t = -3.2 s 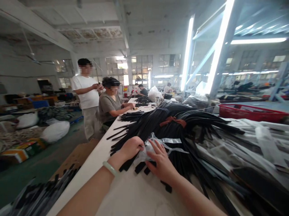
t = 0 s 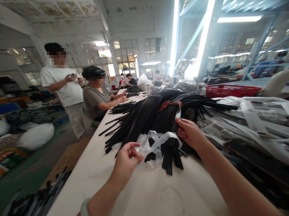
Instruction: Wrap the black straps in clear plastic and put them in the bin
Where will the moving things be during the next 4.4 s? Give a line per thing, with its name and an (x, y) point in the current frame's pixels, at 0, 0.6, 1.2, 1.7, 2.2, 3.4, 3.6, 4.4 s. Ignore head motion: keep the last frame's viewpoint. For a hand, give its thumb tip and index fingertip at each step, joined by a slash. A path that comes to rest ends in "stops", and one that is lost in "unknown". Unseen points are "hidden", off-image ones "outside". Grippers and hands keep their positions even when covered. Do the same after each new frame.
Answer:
clear plastic sleeve: (151, 148) (132, 174) (128, 180) (131, 171) (137, 185) (144, 166) (148, 170) (138, 181)
black strap: (177, 122) (173, 125) (171, 127) (165, 129) (155, 145) (150, 145) (152, 150) (141, 169)
left hand: (144, 156)/(139, 146) (144, 153)/(137, 146) (140, 152)/(133, 144) (143, 153)/(136, 145) (147, 165)/(141, 151) (147, 154)/(139, 147) (150, 158)/(144, 151) (142, 153)/(136, 143)
right hand: (171, 121)/(176, 130) (166, 125)/(159, 129) (161, 130)/(155, 133) (156, 132)/(154, 138) (149, 141)/(147, 148) (150, 149)/(158, 155) (153, 140)/(157, 148) (143, 155)/(153, 166)

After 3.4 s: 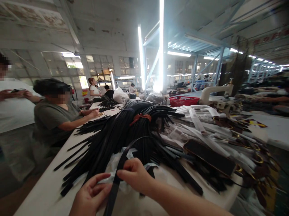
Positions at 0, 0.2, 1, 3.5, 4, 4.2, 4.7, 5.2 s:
clear plastic sleeve: (111, 201) (115, 206) outside hidden hidden hidden hidden hidden
black strap: (120, 169) (121, 175) (107, 207) hidden hidden hidden hidden hidden
clear plastic sleeve: hidden hidden hidden (95, 202) (98, 202) (99, 202) (102, 203) outside
left hand: (114, 184)/(108, 176) (117, 188)/(113, 179) (109, 183)/(104, 172) outside/(86, 206) unknown
right hand: (118, 175)/(127, 180) (121, 163)/(127, 171) (110, 186)/(123, 196) (121, 190)/(120, 187) (123, 183)/(124, 184) (120, 193)/(120, 190) outside/(101, 179) outside

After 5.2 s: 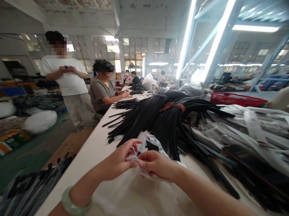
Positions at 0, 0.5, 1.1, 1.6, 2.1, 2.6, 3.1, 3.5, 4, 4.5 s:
clear plastic sleeve: (144, 170) (158, 178) (131, 167) (128, 175) (127, 182) (140, 174) (135, 173) (133, 177) (131, 188) (131, 199)
black strap: hidden hidden hidden (175, 128) (164, 125) (162, 134) (152, 145) (149, 152) (150, 155) (144, 161)
left hand: (136, 162)/(140, 143) (136, 142)/(140, 149) (132, 140)/(123, 134) (136, 149)/(132, 140) (142, 161)/(140, 146) (142, 158)/(143, 144) (143, 152)/(139, 140) (145, 153)/(140, 141) (145, 155)/(142, 143) (140, 148)/(138, 148)
right hand: (139, 161)/(139, 167) (138, 156)/(134, 146) (167, 144)/(179, 152) (169, 132)/(177, 138) (148, 143)/(152, 151) (150, 136)/(151, 144) (153, 135)/(151, 142) (149, 141)/(146, 146) (155, 134)/(153, 142) (145, 145)/(148, 156)

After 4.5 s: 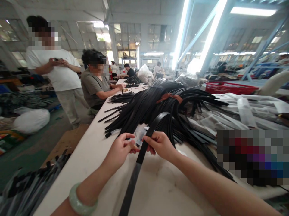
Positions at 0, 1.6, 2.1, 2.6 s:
clear plastic sleeve: (131, 191) (139, 178) (134, 175) hidden
black strap: (142, 153) (146, 157) (140, 162) hidden
left hand: (137, 141)/(135, 141) (147, 149)/(144, 153) (146, 188)/(145, 183) unknown
right hand: (143, 138)/(146, 148) (155, 122)/(156, 130) (154, 130)/(159, 132) unknown

